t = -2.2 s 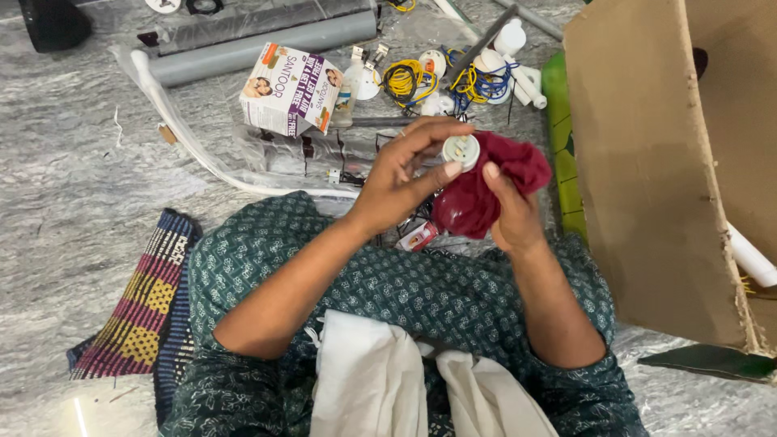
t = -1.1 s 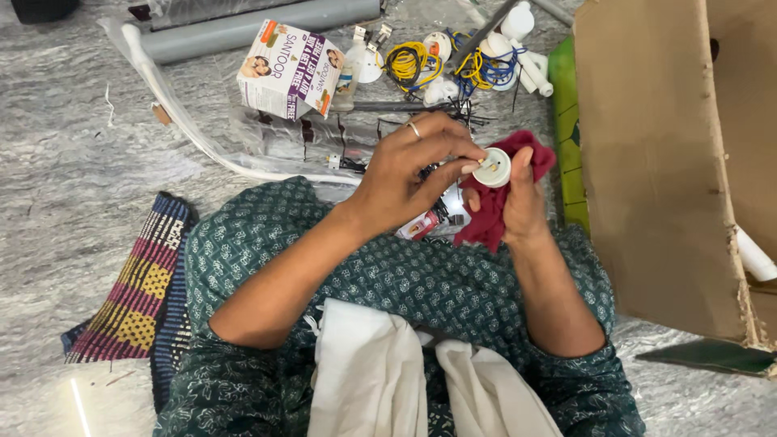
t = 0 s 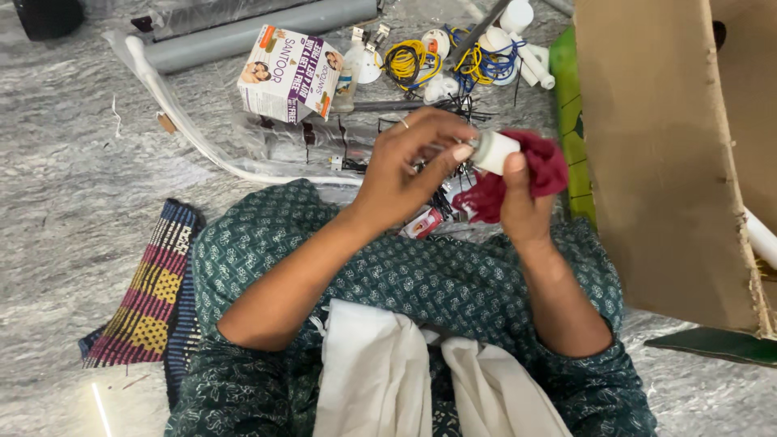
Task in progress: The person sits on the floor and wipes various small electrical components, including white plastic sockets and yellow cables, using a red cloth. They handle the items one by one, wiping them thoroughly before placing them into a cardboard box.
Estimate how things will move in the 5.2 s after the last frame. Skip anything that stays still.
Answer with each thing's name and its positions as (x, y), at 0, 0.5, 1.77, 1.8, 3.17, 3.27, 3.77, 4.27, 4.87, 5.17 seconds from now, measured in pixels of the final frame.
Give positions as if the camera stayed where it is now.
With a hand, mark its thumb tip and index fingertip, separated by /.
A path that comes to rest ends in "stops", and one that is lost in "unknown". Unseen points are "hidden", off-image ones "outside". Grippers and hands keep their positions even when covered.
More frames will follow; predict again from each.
red cloth: (524, 176) (544, 176) (458, 174) (456, 176) (695, 174) (709, 142) (509, 161) (505, 168) (501, 135) (445, 141)
white plastic bulb socket: (494, 152) (474, 154) (438, 142) (440, 146) hidden hidden hidden hidden hidden hidden
black cable coil: (404, 64) (404, 64) (404, 64) (404, 64) (404, 64) (404, 64) (404, 64) (419, 85) (435, 109) (446, 112)
left hand: (462, 155)/(471, 137) (443, 140)/(472, 124) (429, 127)/(433, 150) (434, 132)/(437, 155) (393, 128)/(390, 129) (397, 139)/(390, 132) (409, 167)/(397, 146) (394, 59)/(391, 29) (415, 107)/(414, 102) (441, 152)/(447, 140)
right hand: (516, 158)/(499, 139) (561, 151)/(539, 135) (455, 174)/(460, 144) (453, 174)/(456, 145) (726, 154)/(726, 146) (693, 144)/(698, 132) (508, 164)/(506, 142) (505, 170)/(498, 146) (503, 118)/(501, 107) (458, 156)/(449, 121)

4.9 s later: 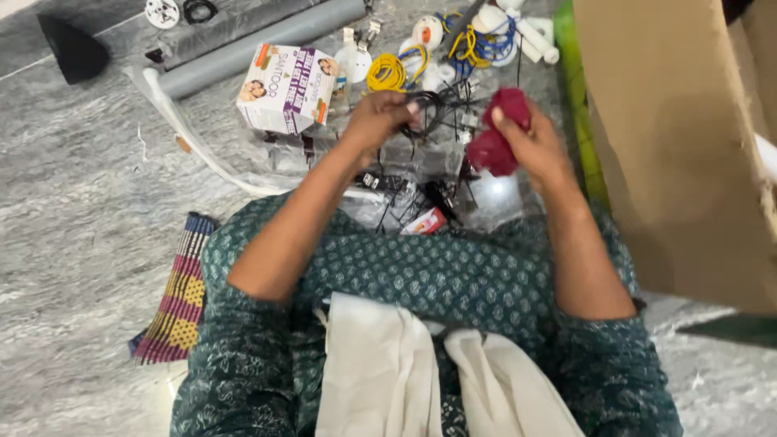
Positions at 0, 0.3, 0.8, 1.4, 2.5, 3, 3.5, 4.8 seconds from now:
red cloth: (499, 131) (432, 146) (446, 160) (511, 134) (520, 151) (476, 178) (481, 188) (490, 193)
black cable coil: (424, 113) (431, 118) (446, 127) (473, 144) (443, 141) (456, 144) (458, 156) (459, 146)
left hand: (412, 110)/(411, 105) (436, 155)/(441, 143) (441, 180)/(444, 176) (456, 174)/(467, 168) (418, 134)/(435, 151) (431, 140)/(448, 157) (433, 153)/(452, 151) (425, 137)/(443, 141)
right hand: (499, 113)/(498, 102) (448, 160)/(434, 125) (463, 165)/(441, 140) (507, 146)/(508, 105) (523, 128)/(517, 125) (460, 153)/(459, 123) (472, 152)/(466, 128) (481, 171)/(479, 150)

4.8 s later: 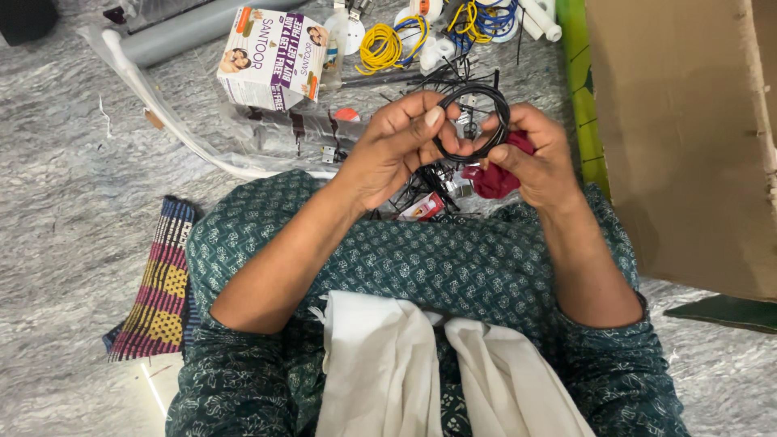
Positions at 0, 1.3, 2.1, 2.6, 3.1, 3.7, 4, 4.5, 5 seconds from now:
red cloth: (500, 172) (490, 188) (489, 166) (500, 163) (494, 150) (523, 138) (457, 178) (501, 151) (509, 137)
black cable coil: (471, 121) (468, 140) (465, 151) (464, 145) (457, 119) (462, 117) (469, 126) (482, 140) (472, 128)
left hand: (434, 112)/(453, 116) (440, 122)/(455, 132) (456, 154)/(457, 161) (458, 153)/(447, 141) (439, 115)/(438, 108) (448, 122)/(444, 118) (467, 169)/(465, 152) (477, 161)/(469, 143) (450, 142)/(454, 124)
right hand: (492, 148)/(489, 125) (492, 150)/(479, 105) (474, 149)/(466, 121) (478, 149)/(481, 134) (453, 170)/(485, 84) (492, 135)/(524, 79) (489, 150)/(491, 138) (538, 107)/(502, 114) (496, 122)/(494, 119)

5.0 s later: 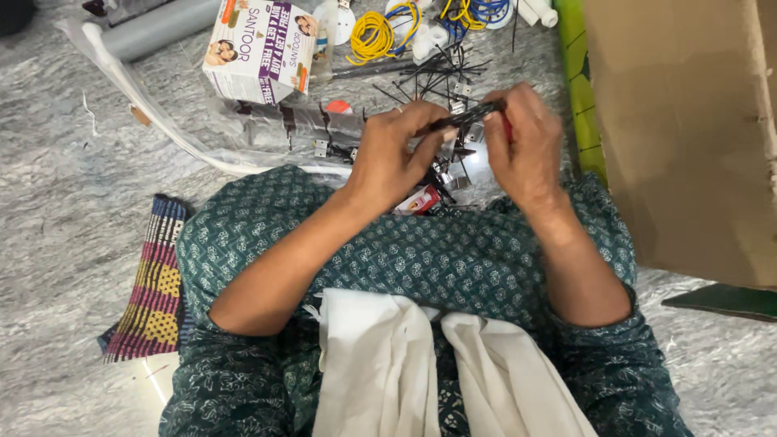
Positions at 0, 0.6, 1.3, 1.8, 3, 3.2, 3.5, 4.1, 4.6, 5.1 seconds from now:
red cloth: (505, 125) (684, 108) (522, 125) (516, 130) (458, 124) (477, 131) (474, 139) (490, 137) (496, 136) (513, 84)
black cable coil: (467, 117) outside hidden hidden hidden hidden hidden hidden hidden hidden
yellow cable coil: (370, 38) (370, 38) (370, 38) (379, 30) (476, 150) (478, 121) (465, 139) (504, 134) (517, 119) (515, 108)
left hand: (445, 131)/(448, 112) (448, 132)/(442, 71) (369, 65)/(364, 34) (369, 63)/(364, 46) (439, 111)/(454, 100) (415, 94)/(436, 116) (439, 111)/(452, 112) (465, 166)/(476, 128) (469, 167)/(479, 135) (453, 127)/(463, 113)
right hand: (492, 110)/(490, 107) (767, 71)/(735, 63) (552, 62)/(535, 68) (517, 85)/(508, 79) (470, 129)/(459, 101) (484, 109)/(462, 88) (464, 148)/(462, 101) (470, 141)/(486, 89) (490, 146)/(483, 69) (514, 112)/(541, 56)

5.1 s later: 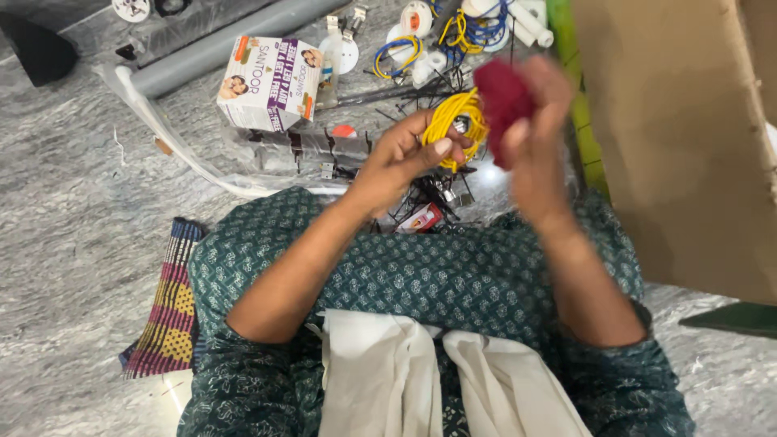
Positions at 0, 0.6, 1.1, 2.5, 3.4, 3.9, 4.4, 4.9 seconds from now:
red cloth: (503, 107) (436, 190) (447, 187) (456, 194) (472, 194) (679, 102) (514, 144) (501, 118)
yellow cable coil: (455, 127) (403, 121) (369, 149) (447, 146) (439, 148) outside hidden hidden
blue and yellow wire loop: (397, 56) (397, 56) (397, 56) (397, 56) (397, 56) (397, 56) (408, 48) (432, 77)
left hand: (447, 146)/(458, 134) (356, 85)/(383, 115) (346, 84)/(354, 128) (400, 116)/(432, 126) (442, 131)/(451, 112) (373, 82)/(377, 74) (404, 72)/(404, 57) (423, 70)/(421, 60)
right hand: (504, 132)/(526, 81) (435, 179)/(439, 168) (439, 182)/(444, 171) (453, 158)/(456, 145) (462, 169)/(456, 148) (733, 79)/(722, 46) (514, 125)/(516, 113) (508, 104)/(514, 81)

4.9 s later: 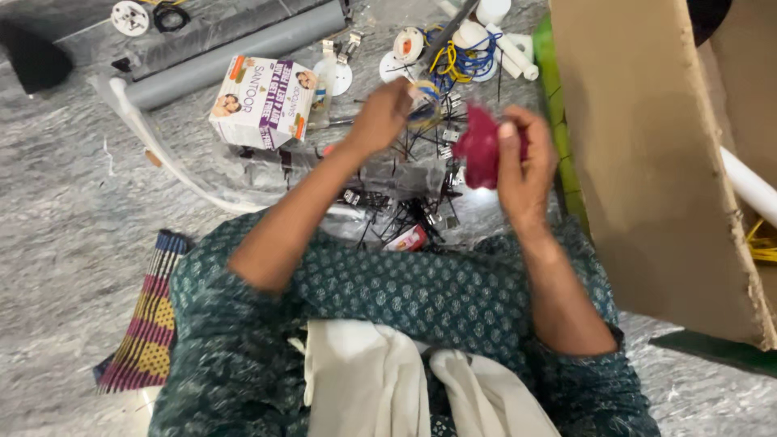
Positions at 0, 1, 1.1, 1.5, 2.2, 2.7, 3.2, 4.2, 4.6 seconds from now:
red cloth: (483, 147) (432, 347) (444, 250) (480, 127) (452, 141) (477, 164) (490, 125) (694, 25) (678, 35)
blue and yellow wire loop: (421, 103) (449, 155) (454, 157) (438, 151) (448, 157) (461, 168) (384, 127) hidden hidden
left hand: (413, 97)/(410, 87) (426, 161)/(438, 176) (431, 169)/(438, 186) (415, 162)/(424, 175) (429, 172)/(438, 178) (453, 189)/(459, 188) (349, 106)/(363, 137) (401, 141)/(397, 136) (405, 66)/(410, 48)
right hand: (489, 134)/(495, 113) (437, 354)/(445, 329) (458, 238)/(462, 219) (489, 135)/(475, 120) (465, 168)/(460, 141) (451, 177)/(461, 143) (496, 135)/(492, 125) (668, 59)/(688, 35) (667, 48)/(698, 41)

